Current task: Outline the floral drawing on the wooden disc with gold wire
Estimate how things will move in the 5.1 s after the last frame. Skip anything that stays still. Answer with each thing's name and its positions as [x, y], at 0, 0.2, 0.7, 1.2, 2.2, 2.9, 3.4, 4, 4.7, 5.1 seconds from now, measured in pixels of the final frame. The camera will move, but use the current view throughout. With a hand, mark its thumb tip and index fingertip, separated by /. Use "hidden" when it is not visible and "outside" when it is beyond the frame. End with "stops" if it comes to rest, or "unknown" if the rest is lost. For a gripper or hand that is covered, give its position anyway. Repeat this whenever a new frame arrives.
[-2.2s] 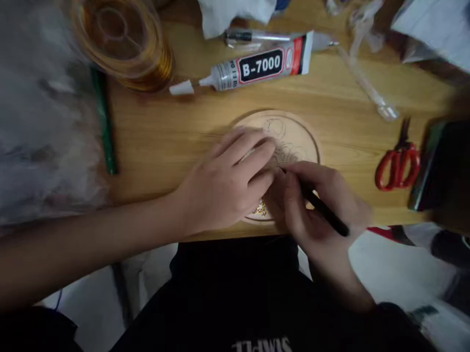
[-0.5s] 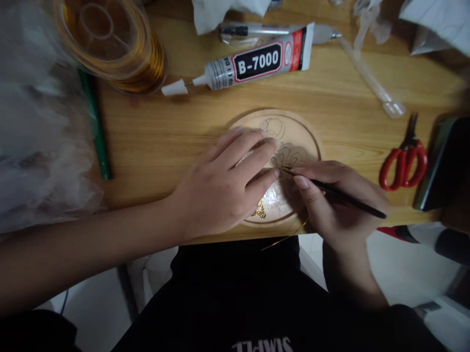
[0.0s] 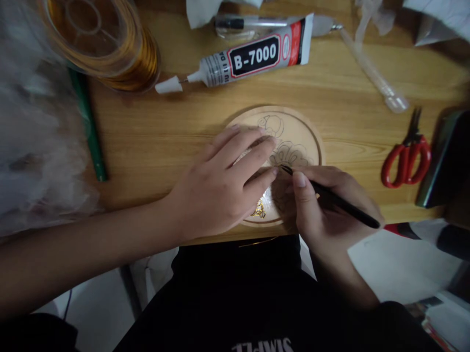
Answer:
black tweezers: [330, 197] [335, 197] [335, 195] [335, 197] [330, 199] [328, 200] [327, 199] [336, 195] [340, 186] [340, 191]
strand of gold wire: [275, 238] [284, 237] [288, 237] [313, 221] [295, 238] [293, 239] [292, 240] [314, 220] [326, 216] [311, 226]
right hand: [288, 179]/[293, 174] [293, 180]/[300, 174] [292, 181]/[297, 176] [291, 185]/[294, 179] [289, 185]/[295, 180] [287, 185]/[291, 181] [287, 185]/[291, 182] [293, 188]/[293, 180] [295, 184]/[294, 181] [295, 179]/[296, 177]

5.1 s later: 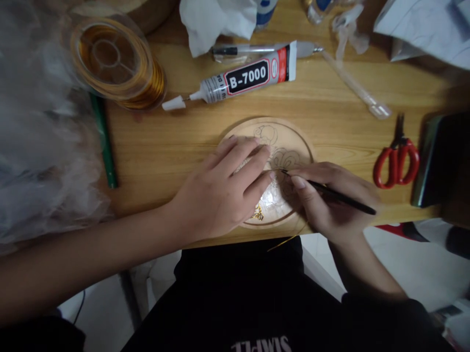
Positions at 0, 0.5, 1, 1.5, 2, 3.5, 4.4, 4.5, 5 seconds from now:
black tweezers: [328, 192] [325, 195] [323, 193] [321, 193] [334, 197] [305, 204] [315, 201] [315, 202] [358, 203]
strand of gold wire: [305, 225] [291, 236] [310, 221] [297, 230] [290, 236] hidden [308, 204] [308, 203] [296, 237]
right hand: [289, 182]/[288, 180] [290, 180]/[290, 177] [285, 188]/[281, 183] [284, 186]/[283, 184] [294, 186]/[298, 183] [277, 186]/[279, 186] [283, 185]/[283, 183] [285, 183]/[284, 183] [323, 182]/[323, 184]

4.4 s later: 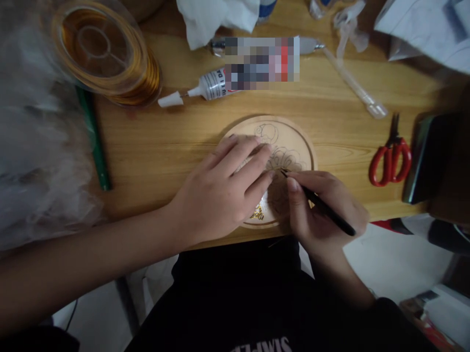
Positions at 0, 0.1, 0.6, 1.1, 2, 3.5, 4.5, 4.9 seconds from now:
round wooden disc with floral drawing: [267, 171] [267, 171] [269, 174] [265, 180] [263, 186] [267, 184] [263, 179] [264, 180]
black tweezers: [317, 201] [317, 202] [359, 203] [347, 198] [323, 185] [328, 187] [326, 187] [359, 186]
strand of gold wire: [310, 204] [310, 204] [297, 237] [312, 239] [320, 228] [330, 227] [322, 211] [329, 210]
left hand: [254, 187]/[268, 177] [255, 186]/[267, 177] [256, 190]/[268, 179] [264, 199]/[270, 179] [270, 203]/[267, 181] [256, 181]/[265, 173] [249, 202]/[267, 176] [249, 200]/[266, 175]
right hand: [284, 185]/[284, 183] [286, 183]/[286, 183] [325, 182]/[324, 184] [319, 191]/[321, 183] [309, 179]/[296, 178] [306, 181]/[298, 178] [300, 182]/[299, 176] [317, 183]/[328, 166]

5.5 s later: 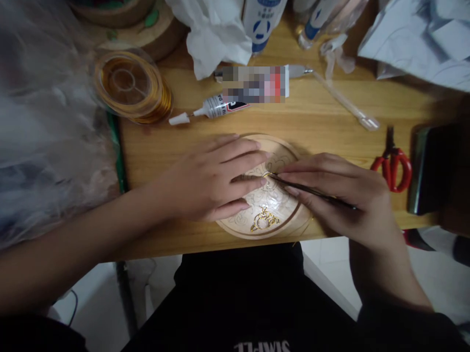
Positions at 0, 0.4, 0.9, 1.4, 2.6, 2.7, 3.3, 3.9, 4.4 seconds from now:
strand of gold wire: [308, 217] [302, 217] [297, 218] [292, 218] [296, 215] [296, 215] [291, 212] [288, 209] [295, 210]

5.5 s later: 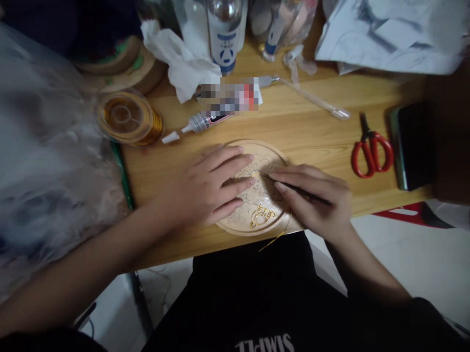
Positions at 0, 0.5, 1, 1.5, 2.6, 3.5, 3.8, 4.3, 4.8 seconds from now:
round wooden disc with floral drawing: [250, 188] [252, 192] [254, 194] [257, 194] [255, 187] stops
black tweezers: [297, 190] [294, 200] [310, 197] [307, 197] [295, 189] [297, 196] [295, 196] [290, 202] [289, 206]
strand of gold wire: [289, 213] [282, 231] [291, 233] [302, 229] [292, 216] [283, 224] [285, 224] [275, 227] [277, 231]
left hand: [241, 201]/[252, 182] [245, 202]/[252, 187] [250, 205]/[256, 188] [258, 208]/[258, 188] [279, 228]/[257, 183] [277, 226]/[256, 184] [278, 226]/[258, 187] [275, 226]/[258, 186] [272, 224]/[258, 186]
right hand: [278, 187]/[268, 179] [279, 194]/[268, 185] [291, 191]/[281, 182] [288, 194]/[281, 185] [276, 188]/[267, 179] [278, 193]/[272, 180] [278, 194]/[269, 181] [273, 199]/[270, 184] [273, 202]/[268, 185]

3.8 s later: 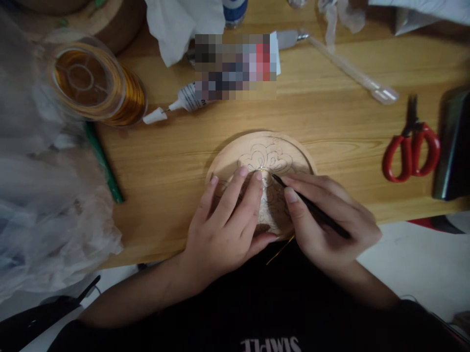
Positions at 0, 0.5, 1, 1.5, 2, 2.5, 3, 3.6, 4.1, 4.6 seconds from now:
round wooden disc with floral drawing: [261, 187] [260, 186] [260, 187] [260, 190] [261, 194] [262, 194] stops
black tweezers: [311, 205] [303, 211] [301, 217] [301, 220] [329, 232] [310, 228] [312, 227] [317, 217] stops
strand of gold wire: [292, 237] [280, 239] [281, 242] [281, 244] [282, 247] [286, 200] stops
left hand: [282, 236]/[262, 186] [280, 235]/[263, 185] [276, 232]/[262, 185] [279, 235]/[263, 185] [282, 243]/[261, 186] [277, 239]/[262, 186] [276, 239]/[263, 187] [277, 242]/[266, 187] [278, 245]/[271, 186] [275, 244]/[276, 187]
right hand: [287, 198]/[279, 183] [280, 203]/[280, 187] [280, 206]/[277, 188] [283, 207]/[278, 194] [301, 214]/[321, 197] [291, 225]/[281, 208] [289, 224]/[281, 206] [286, 214]/[293, 204] stops

